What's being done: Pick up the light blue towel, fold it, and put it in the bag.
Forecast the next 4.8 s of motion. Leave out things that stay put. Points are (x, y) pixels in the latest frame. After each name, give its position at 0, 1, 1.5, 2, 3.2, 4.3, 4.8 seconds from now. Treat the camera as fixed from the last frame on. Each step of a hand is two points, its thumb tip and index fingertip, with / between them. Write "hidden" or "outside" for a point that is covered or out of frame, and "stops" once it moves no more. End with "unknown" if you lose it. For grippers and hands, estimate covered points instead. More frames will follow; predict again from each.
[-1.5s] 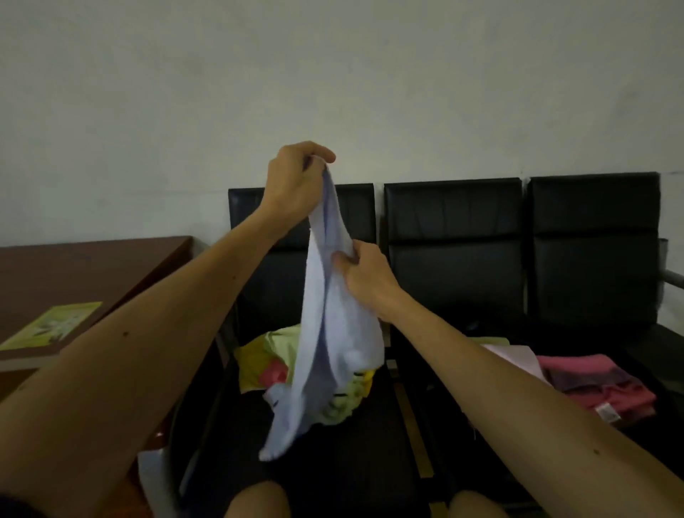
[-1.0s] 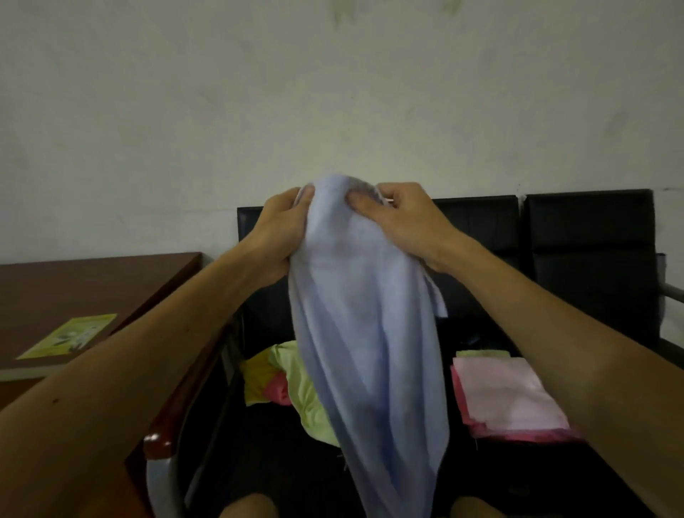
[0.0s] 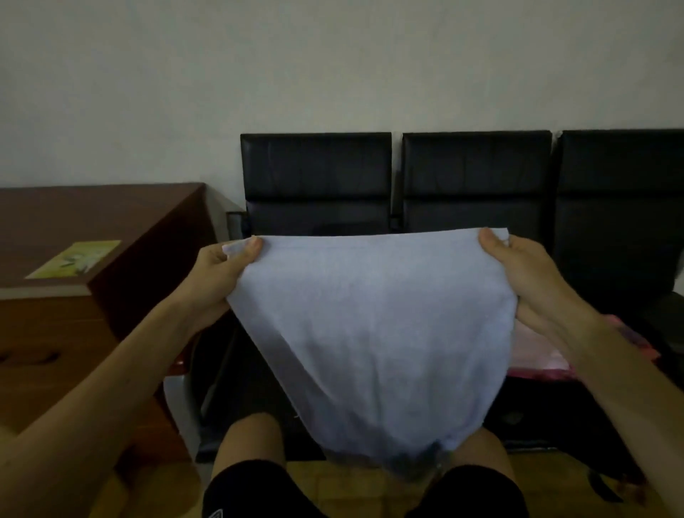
light blue striped towel: (374, 336) (360, 407) (358, 429) (354, 402) (382, 364) (374, 371) (376, 371)
left hand: (263, 240)/(274, 256) (304, 362)/(312, 380) (353, 383)/(364, 384) (379, 406)/(371, 379) (330, 313)/(336, 317) (371, 281)/(380, 295) (335, 298)/(337, 311)
right hand: (481, 229)/(471, 241) (415, 361)/(406, 365) (366, 390)/(359, 400) (383, 366)/(349, 391) (412, 286)/(407, 309) (370, 403)/(371, 391) (404, 331)/(381, 349)

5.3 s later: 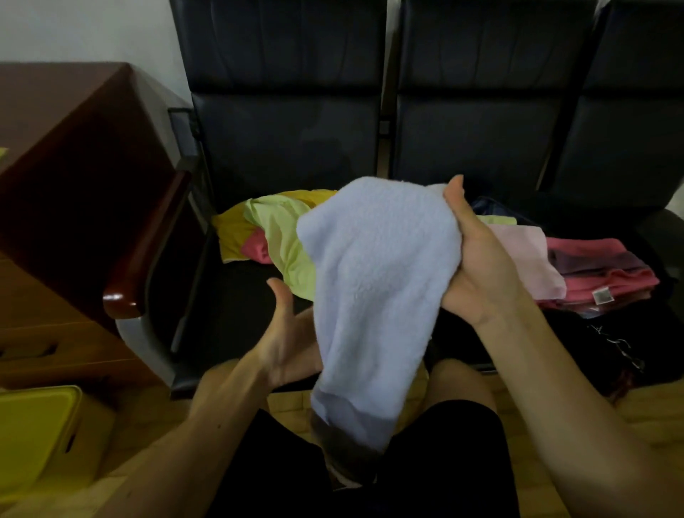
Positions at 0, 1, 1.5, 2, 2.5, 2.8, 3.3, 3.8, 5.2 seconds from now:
light blue striped towel: (374, 299) (329, 352) (367, 319) (353, 274) (348, 251) (363, 272) (373, 285) (362, 300) (375, 330)
left hand: (289, 269)/(364, 292) (330, 262)/(341, 283) (339, 303)/(351, 276) (309, 149)/(311, 133) (303, 164)/(294, 134) (311, 186)/(305, 163) (327, 215)/(325, 205) (346, 207)/(343, 211) (341, 279)/(346, 286)
right hand: (452, 182)/(395, 193) (370, 295)/(334, 306) (401, 237)/(388, 246) (433, 157)/(441, 151) (429, 183)/(428, 155) (439, 195)/(437, 172) (447, 221)/(459, 225) (472, 251)/(444, 248) (401, 284)/(392, 279)

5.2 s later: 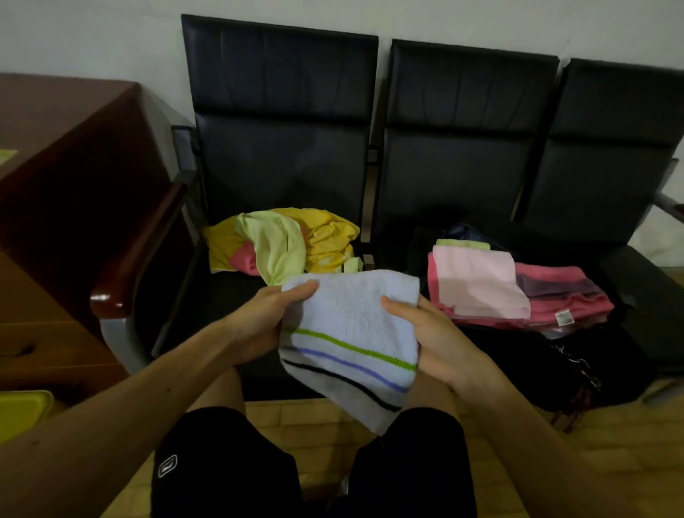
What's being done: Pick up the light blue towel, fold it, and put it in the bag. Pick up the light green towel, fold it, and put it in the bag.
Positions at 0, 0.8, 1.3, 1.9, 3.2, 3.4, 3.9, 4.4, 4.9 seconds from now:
light blue striped towel: (351, 336) (354, 245) (419, 228) (518, 269) (550, 289) stops
light green striped towel: (278, 246) (278, 246) (278, 246) (278, 246) (278, 246) (278, 246) (292, 229) (319, 203) (356, 36)
left hand: (320, 283)/(325, 292) (326, 210)/(321, 209) (406, 177)/(411, 156) (528, 245)/(526, 205) (370, 244)/(366, 242) (322, 272)/(318, 274) (325, 295)/(324, 285) (337, 132)/(336, 133) outside
right hand: (374, 291)/(367, 287) (403, 219)/(409, 219) (488, 206)/(471, 209) (536, 276)/(514, 272) (400, 250)/(400, 245) (337, 289)/(338, 284) (340, 293)/(340, 299) (311, 216)/(331, 200) outside

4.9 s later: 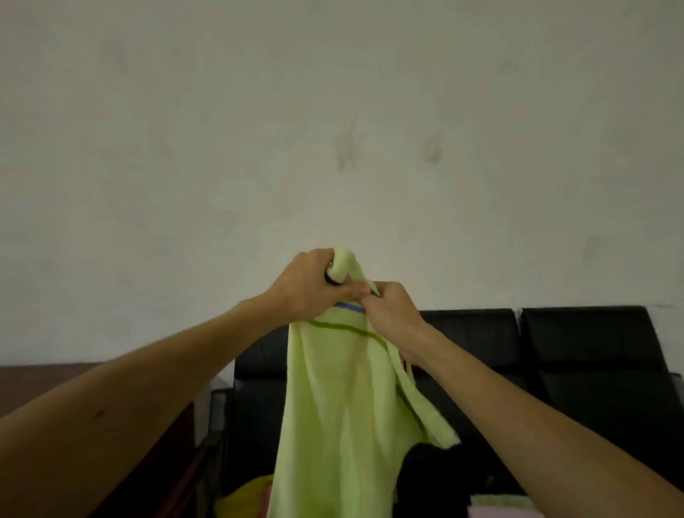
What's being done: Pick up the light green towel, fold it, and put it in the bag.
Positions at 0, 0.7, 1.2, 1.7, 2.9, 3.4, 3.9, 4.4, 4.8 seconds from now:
light green striped towel: (342, 401) (325, 436) outside outside outside outside outside outside outside
left hand: (367, 285)/(344, 281) (278, 301)/(287, 316) (228, 463)/(233, 485) outside outside outside outside (277, 499)/(290, 513) (317, 507)/outside
right hand: (355, 287)/(354, 309) (402, 375)/(402, 371) (422, 471)/(411, 471) outside outside outside outside (378, 510)/outside outside

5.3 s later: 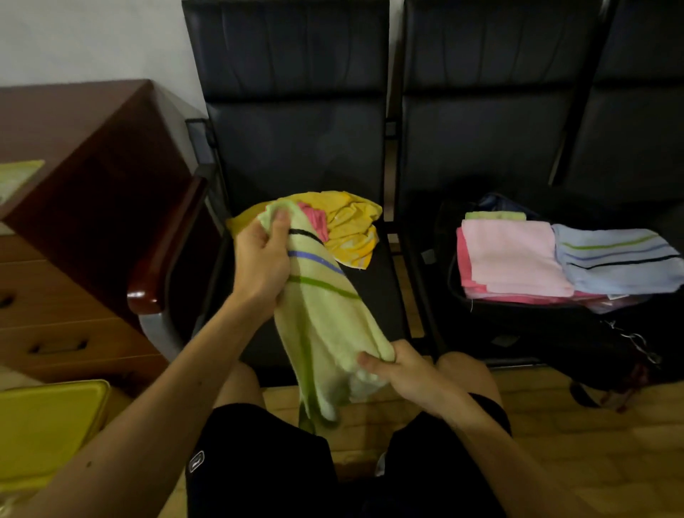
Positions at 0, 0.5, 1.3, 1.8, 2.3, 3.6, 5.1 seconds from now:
light green striped towel: (326, 315) (359, 334) (357, 330) (329, 326) (354, 298) (355, 322) (397, 340)
left hand: (281, 211)/(299, 230) (286, 270)/(331, 291) (336, 315)/(357, 319) (314, 254)/(327, 263) (312, 262)/(308, 256) (317, 253)/(308, 245) (332, 252)/(383, 288)
right hand: (351, 356)/(348, 363) (390, 281)/(352, 291) (450, 240)/(370, 255) (372, 303)/(362, 274) (384, 247)/(385, 234) (405, 261)/(412, 261) (422, 307)/(399, 273)

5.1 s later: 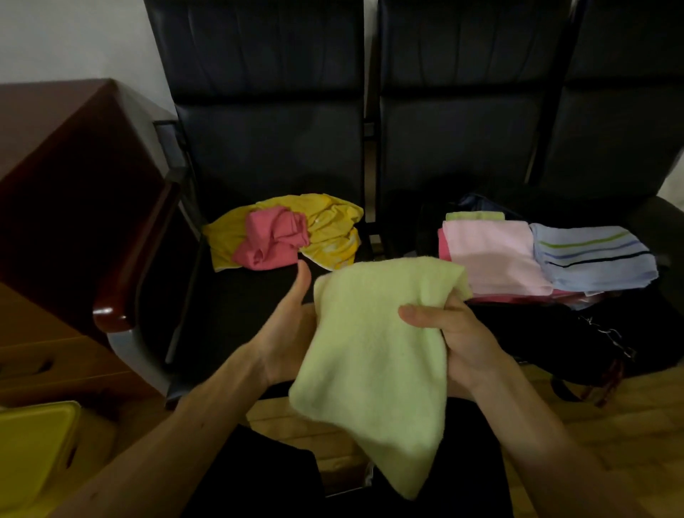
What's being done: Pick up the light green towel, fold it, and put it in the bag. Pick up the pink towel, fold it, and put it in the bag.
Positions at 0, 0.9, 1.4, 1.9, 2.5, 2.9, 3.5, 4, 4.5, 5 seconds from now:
light green striped towel: (379, 358) (361, 327) (364, 290) (468, 269) (585, 248) (605, 237) (584, 245) (521, 224) hidden hidden
pink towel: (271, 237) (271, 237) (271, 237) (271, 237) (271, 237) (271, 237) (271, 237) (271, 237) (267, 236) (260, 226)
left hand: (310, 263)/(364, 298) (335, 270)/(321, 264) (331, 266)/(330, 226) (445, 231)/(436, 213) (575, 187)/(550, 209) (575, 232)/(570, 210) (546, 232)/(541, 215) (316, 243)/(312, 243) (292, 243)/(291, 237) (293, 226)/(298, 226)
right hand: (403, 323)/(380, 284) (392, 296)/(396, 266) (416, 254)/(414, 242) (511, 248)/(509, 241) (616, 248)/(599, 241) (630, 223)/(633, 217) (595, 222)/(627, 203) (348, 246)/(349, 240) (301, 246)/(301, 242) (294, 218)/(293, 225)

